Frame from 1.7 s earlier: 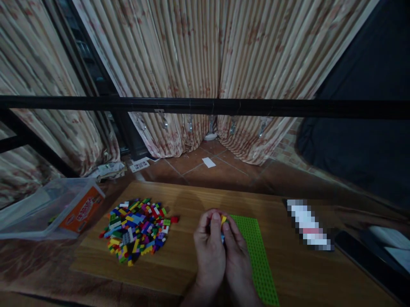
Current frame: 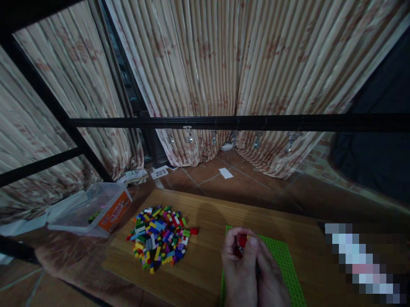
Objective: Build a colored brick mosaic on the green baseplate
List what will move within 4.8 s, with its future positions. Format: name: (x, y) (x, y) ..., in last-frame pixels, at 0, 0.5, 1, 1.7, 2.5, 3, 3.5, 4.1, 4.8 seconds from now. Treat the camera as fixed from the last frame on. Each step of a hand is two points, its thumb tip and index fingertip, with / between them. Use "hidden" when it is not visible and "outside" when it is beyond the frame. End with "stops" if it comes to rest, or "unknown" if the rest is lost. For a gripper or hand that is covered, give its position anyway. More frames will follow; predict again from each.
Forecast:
handful of red, yellow and mixed bricks: (242, 244) (240, 248) (248, 257) (246, 257) (247, 258) (235, 256) (208, 246) (199, 248) hidden
left hand: (255, 238)/(251, 236) (249, 237)/(255, 244) (238, 233)/(244, 232) (234, 235)/(242, 239) (234, 236)/(238, 238) (226, 233)/(231, 233) (193, 232)/(201, 229) (166, 218)/(169, 216) (110, 223)/(110, 222)
right hand: (255, 243)/(244, 237) (249, 246)/(243, 240) (256, 242)/(248, 235) (256, 243)/(249, 233) (260, 245)/(253, 239) (252, 241)/(240, 231) (217, 239)/(213, 228) (222, 246)/(219, 235) (185, 221)/(184, 218)

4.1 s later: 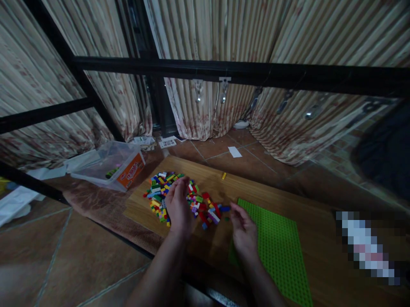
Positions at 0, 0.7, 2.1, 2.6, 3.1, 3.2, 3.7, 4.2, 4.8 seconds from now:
handful of mostly blue bricks: hidden hidden (222, 201) (248, 210) (263, 217) (266, 218) (268, 216) (272, 217) (268, 218)
left hand: (184, 182)/(186, 181) (128, 178)/(129, 177) (221, 186)/(229, 189) (232, 194)/(241, 194) (254, 207)/(257, 200) (259, 206)/(260, 202) (281, 217)/(269, 208) (278, 219)/(269, 204) (256, 204)/(266, 203)
right hand: (234, 214)/(231, 205) (198, 188)/(196, 185) (229, 203)/(226, 198) (269, 208)/(254, 207) (286, 214)/(274, 212) (286, 213)/(277, 210) (291, 213)/(279, 208) (292, 215)/(281, 209) (266, 213)/(261, 206)

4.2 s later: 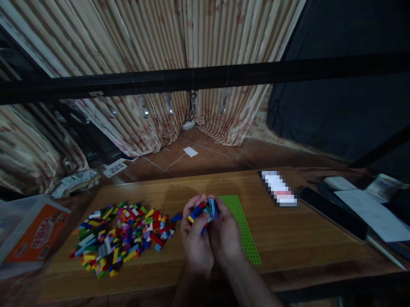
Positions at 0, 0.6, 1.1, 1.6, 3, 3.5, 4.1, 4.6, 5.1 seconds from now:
handful of mostly blue bricks: (203, 211) (201, 213) (205, 217) (211, 219) (196, 218) (196, 220) (198, 219) stops
left hand: (205, 211)/(198, 200) (186, 207)/(199, 199) (201, 206)/(204, 196) (207, 210)/(210, 200) (191, 207)/(190, 201) (191, 212)/(191, 204) (200, 209)/(196, 202) (198, 209)/(196, 203) (203, 210)/(199, 202)
right hand: (218, 200)/(210, 199) (195, 211)/(193, 205) (207, 204)/(203, 205) (213, 203)/(210, 205) (201, 211)/(198, 201) (204, 210)/(199, 200) (204, 210)/(201, 200) (212, 206)/(208, 197) (208, 207)/(208, 198)

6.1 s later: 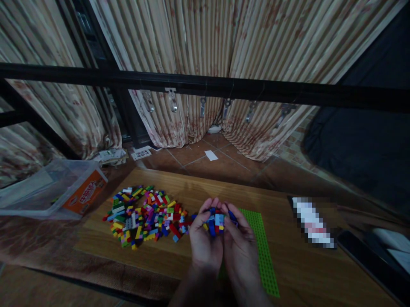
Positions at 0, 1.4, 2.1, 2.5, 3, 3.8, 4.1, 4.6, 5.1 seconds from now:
handful of mostly blue bricks: (217, 221) (207, 220) (150, 206) (158, 228) hidden hidden hidden hidden hidden
pile of colored bricks: (144, 215) (144, 215) (144, 215) (144, 215) (144, 215) (137, 220) (136, 224) (116, 225) (116, 225)
left hand: (209, 212)/(209, 201) (194, 207)/(207, 203) (152, 196)/(155, 194) (141, 194)/(150, 196) (28, 216)/(42, 210) (22, 216)/(35, 213) (29, 214)/(41, 210) (66, 201)/(80, 200) (145, 192)/(154, 200)
right hand: (228, 217)/(233, 207) (210, 210)/(209, 203) (154, 201)/(157, 198) (158, 202)/(160, 196) (135, 241)/(133, 236) (138, 229)/(130, 219) (144, 224)/(134, 216) (141, 220)/(140, 218) (147, 196)/(146, 199)

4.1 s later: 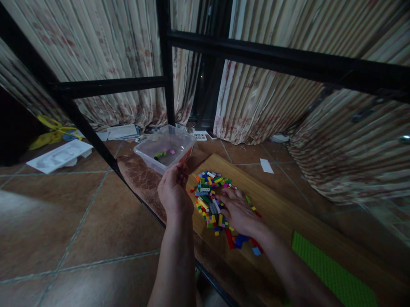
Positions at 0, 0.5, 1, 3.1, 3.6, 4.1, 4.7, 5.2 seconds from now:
bunch of white and green bricks: hidden hidden hidden hidden hidden hidden (213, 181) (226, 189)
left hand: (178, 166)/(181, 166) (198, 167)/(201, 169) (262, 191)/(259, 201) (231, 184)/(235, 189) (228, 187)/(233, 186) (196, 174)/(199, 171) (205, 170)/(209, 175) (244, 179)/(255, 180)
right hand: (224, 211)/(215, 198) (226, 207)/(225, 205) (274, 199)/(264, 199) (230, 179)/(226, 185) (226, 181)/(223, 183) (213, 183)/(212, 182) (218, 185)/(216, 180) (251, 184)/(240, 186)

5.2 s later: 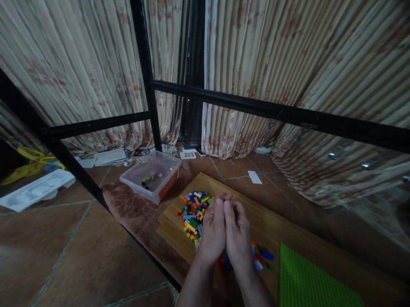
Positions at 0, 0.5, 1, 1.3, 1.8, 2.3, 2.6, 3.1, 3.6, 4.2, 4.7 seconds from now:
bunch of white and green bricks: (210, 210) (224, 217) (217, 212) (217, 219) (218, 218) (215, 207) hidden hidden hidden hidden hidden
small orange and blue brick cluster: hidden hidden hidden hidden hidden hidden hidden hidden (190, 197) (204, 200) hidden
left hand: (221, 200)/(233, 198) (219, 202)/(229, 206) (212, 198)/(223, 210) (207, 197)/(216, 207) (210, 197)/(217, 207) (206, 201)/(213, 204) (208, 200)/(217, 205) (189, 196)/(197, 195) (174, 197)/(176, 194) (194, 193)/(198, 196) (215, 196)/(217, 201)
right hand: (228, 204)/(222, 206) (233, 208)/(221, 207) (220, 208)/(212, 204) (224, 209)/(214, 203) (225, 212)/(216, 208) (212, 207)/(210, 208) (215, 213)/(210, 208) (211, 201)/(204, 197) (194, 201)/(190, 197) (207, 196)/(207, 191) (215, 197)/(213, 194)

